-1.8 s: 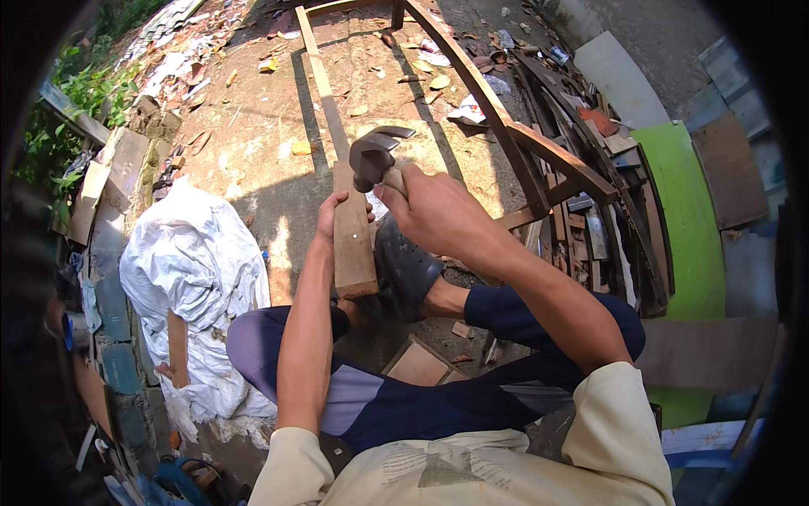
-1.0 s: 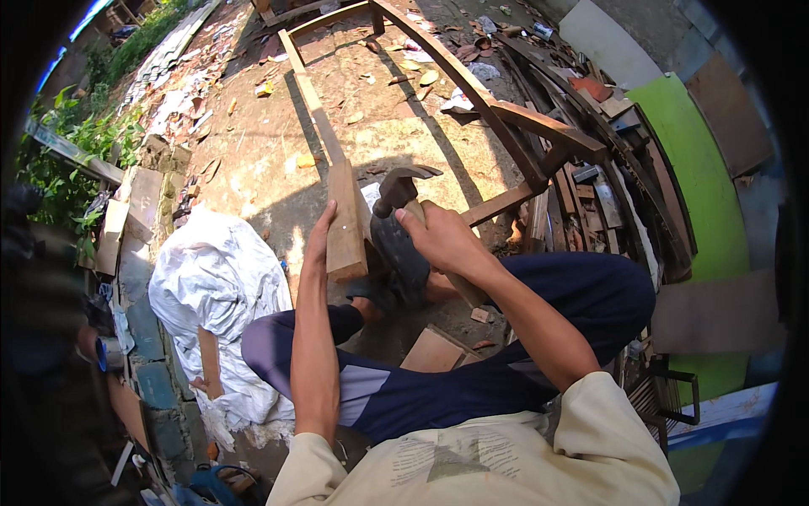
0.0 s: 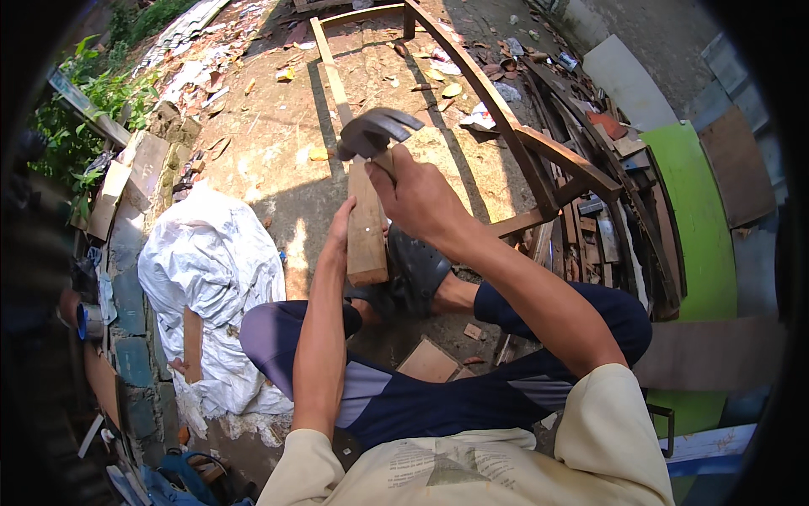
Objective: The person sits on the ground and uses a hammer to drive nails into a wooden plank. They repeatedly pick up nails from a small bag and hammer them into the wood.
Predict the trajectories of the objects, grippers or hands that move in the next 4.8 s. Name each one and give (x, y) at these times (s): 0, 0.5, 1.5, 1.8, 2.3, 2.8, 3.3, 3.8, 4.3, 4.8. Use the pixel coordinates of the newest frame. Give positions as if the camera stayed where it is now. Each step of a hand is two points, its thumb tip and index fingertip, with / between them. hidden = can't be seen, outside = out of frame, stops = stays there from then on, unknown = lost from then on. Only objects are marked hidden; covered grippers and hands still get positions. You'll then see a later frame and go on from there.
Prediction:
claw hammer with wooden handle: (378, 145) (384, 202) (459, 304) (454, 302) (438, 277) (412, 183) (407, 177) (405, 171) (428, 186) (460, 213)
wooden furniture frame with plank legs: (367, 228) (370, 232) (346, 222) (342, 227) (361, 235) (372, 237) (364, 238) (357, 237) (352, 233) (342, 238)
left hand: (352, 194)/(380, 207) (353, 192)/(379, 202) (357, 190)/(370, 199) (342, 188)/(371, 195) (352, 188)/(379, 193) (356, 190)/(383, 195) (351, 191)/(378, 197) (346, 191)/(375, 197) (345, 187)/(373, 196) (305, 175)/(329, 176)
right hand: (370, 179)/(390, 184) (380, 221)/(405, 212) (449, 309)/(458, 325) (444, 305)/(450, 318) (431, 275)/(430, 291) (404, 173)/(400, 191) (402, 172)/(394, 193) (395, 166)/(392, 187) (420, 183)/(425, 209) (455, 213)/(457, 235)

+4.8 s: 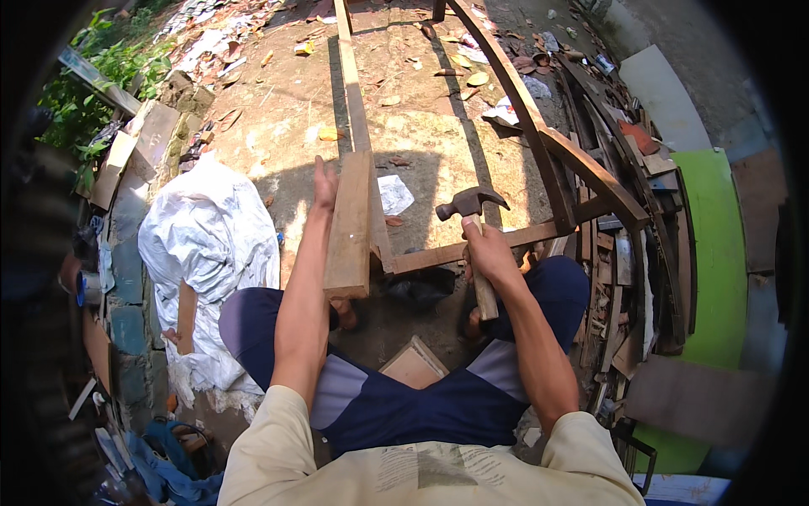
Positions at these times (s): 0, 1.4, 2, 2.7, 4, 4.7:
claw hammer with wooden handle: (471, 220) (473, 246) (467, 244) (453, 255) (444, 266) (438, 272)
wooden furniture frame with plank legs: (349, 225) (362, 224) (354, 216) (364, 220) (371, 224) (355, 221)
left hand: (316, 156)/(344, 158) (349, 175)/(386, 180) (340, 189)/(373, 196) (350, 192)/(387, 206) (392, 195)/(380, 167) (374, 253)/(355, 213)
right hand: (465, 219)/(465, 243) (468, 244)/(467, 270) (452, 245)/(460, 268) (440, 259)/(452, 277) (434, 273)/(449, 287) (429, 280)/(444, 287)

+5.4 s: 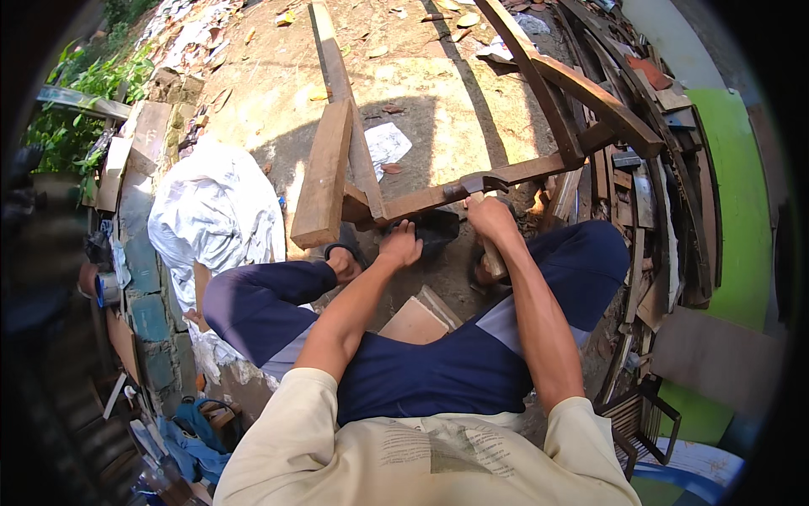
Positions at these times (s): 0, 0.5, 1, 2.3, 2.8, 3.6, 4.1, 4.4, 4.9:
left hand: (420, 245)/(410, 229) (433, 262)/(418, 269) (403, 246)/(399, 248) (408, 239)/(409, 237) (403, 241)/(404, 243) (408, 239)/(412, 238) (414, 242)/(414, 235) (415, 252)/(410, 246) (397, 242)/(390, 237)

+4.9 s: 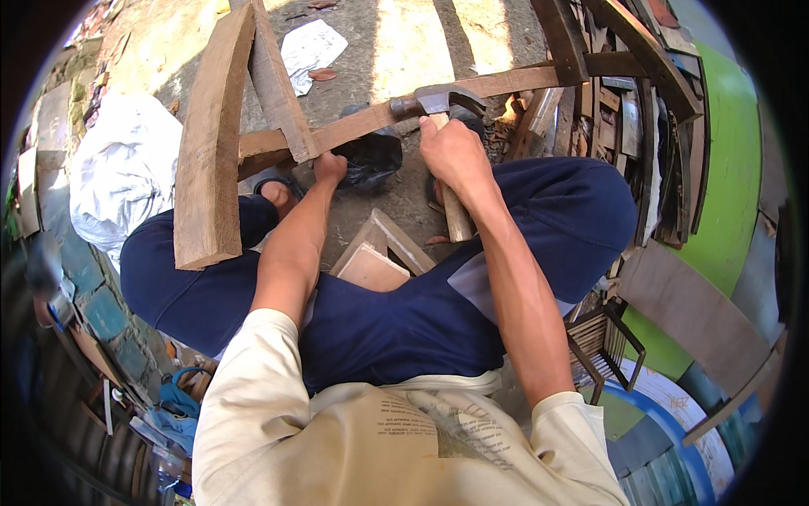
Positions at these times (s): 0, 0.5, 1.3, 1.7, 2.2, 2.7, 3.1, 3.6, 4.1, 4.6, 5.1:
claw hammer with wooden handle: (437, 118) (409, 95) (412, 95) (409, 95) (409, 95) (409, 90) (404, 84) (398, 82) stops
small metal nail: hidden hidden hidden hidden hidden (356, 157) (380, 183) (220, 131) (231, 127) (232, 115) hidden
left hand: (339, 156)/(330, 150) (346, 154)/(329, 143) (339, 155)/(329, 144) (355, 159)/(343, 144) (353, 161)/(347, 156) (359, 160)/(362, 158) (382, 187)/(379, 189) (206, 139)/(206, 111) (218, 126)/(222, 104) (220, 121)/(217, 103) (386, 216)/(393, 209)
right hand: (425, 121)/(440, 142) (396, 96)/(416, 117) (399, 95)/(418, 122) (397, 100)/(413, 117) (397, 95)/(415, 122) (396, 91)/(416, 112) (391, 88)/(410, 102) (385, 90)/(402, 99) (385, 91)/(401, 101) (386, 92)/(400, 103) (381, 100)/(401, 106)

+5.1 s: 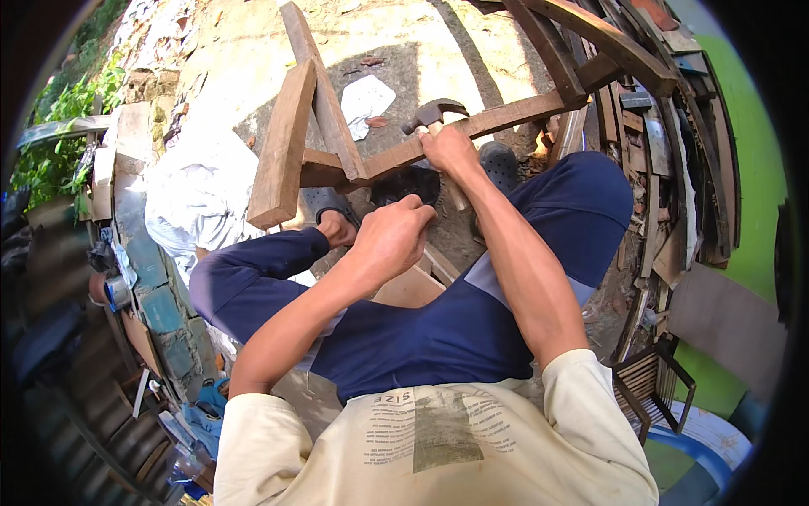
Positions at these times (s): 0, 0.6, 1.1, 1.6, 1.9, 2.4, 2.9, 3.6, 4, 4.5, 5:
claw hammer with wooden handle: (434, 125) (459, 140) (478, 162) (485, 187) (457, 180) (459, 187) (513, 174) (489, 88) (503, 94) (487, 107) (481, 114)
black plastic bag of nails: (406, 186) (406, 186) (406, 186) (426, 207) (418, 204) (415, 206) (439, 230) (429, 138) (427, 139) (435, 164) (393, 189)
left hand: (420, 225)/(428, 221) (426, 229)/(419, 220) (451, 229)/(447, 227) (412, 196)/(411, 189) (399, 183)/(397, 176) (395, 197)/(391, 202) (413, 225)/(405, 234) (375, 131)/(396, 150) (383, 144)/(394, 159) (408, 170)/(437, 160) (429, 182)/(434, 165)
right hand: (421, 137)/(440, 144) (440, 151)/(463, 153) (457, 169)/(477, 170) (454, 190)/(479, 200) (429, 190)/(459, 190) (443, 201)/(460, 199) (496, 199)/(497, 192) (476, 109)/(489, 106) (485, 114)/(489, 115) (474, 141)/(469, 129) (472, 149)/(464, 135)

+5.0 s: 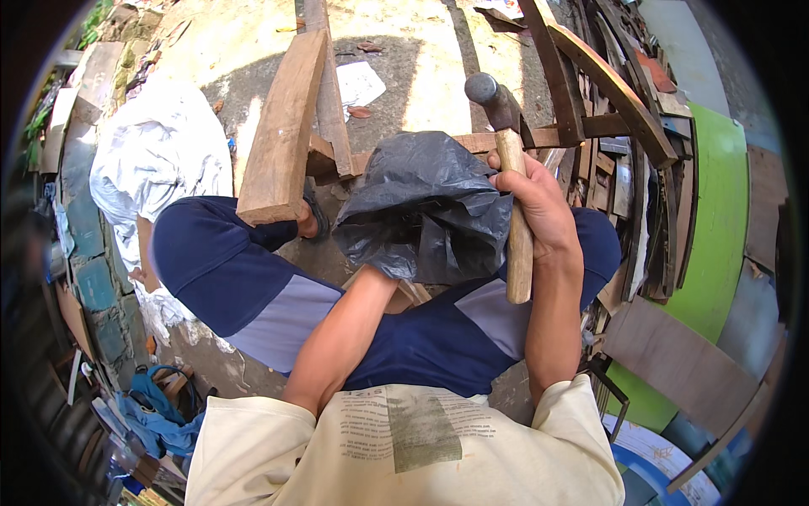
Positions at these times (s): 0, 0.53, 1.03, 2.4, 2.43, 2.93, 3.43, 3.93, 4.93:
claw hammer with wooden handle: (509, 145) (580, 149) (479, 173) (497, 144) (496, 144) (481, 134) (520, 134) (531, 135) (496, 134)
black plastic bag of nails: (426, 209) (442, 193) (423, 215) (443, 218) (443, 218) (435, 205) (441, 197) (431, 215) (431, 234)
long metal nail: hidden hidden hidden hidden hidden (443, 170) (465, 158) (474, 149) (437, 161)
left hand: (425, 193)/(429, 175) (387, 178)/(410, 169) (398, 174)/(436, 167) (389, 201)/(434, 186) (389, 199)/(434, 186) (391, 187)/(432, 183) (384, 187)/(422, 181) (387, 190)/(407, 199) (436, 169)/(442, 163)
right hand: (493, 177)/(485, 160) (543, 149)/(551, 155) (453, 201)/(450, 173) (467, 172)/(471, 159) (465, 173)/(469, 159) (450, 161)/(461, 147) (492, 159)/(493, 146) (497, 149)/(504, 140) (462, 154)/(465, 147)

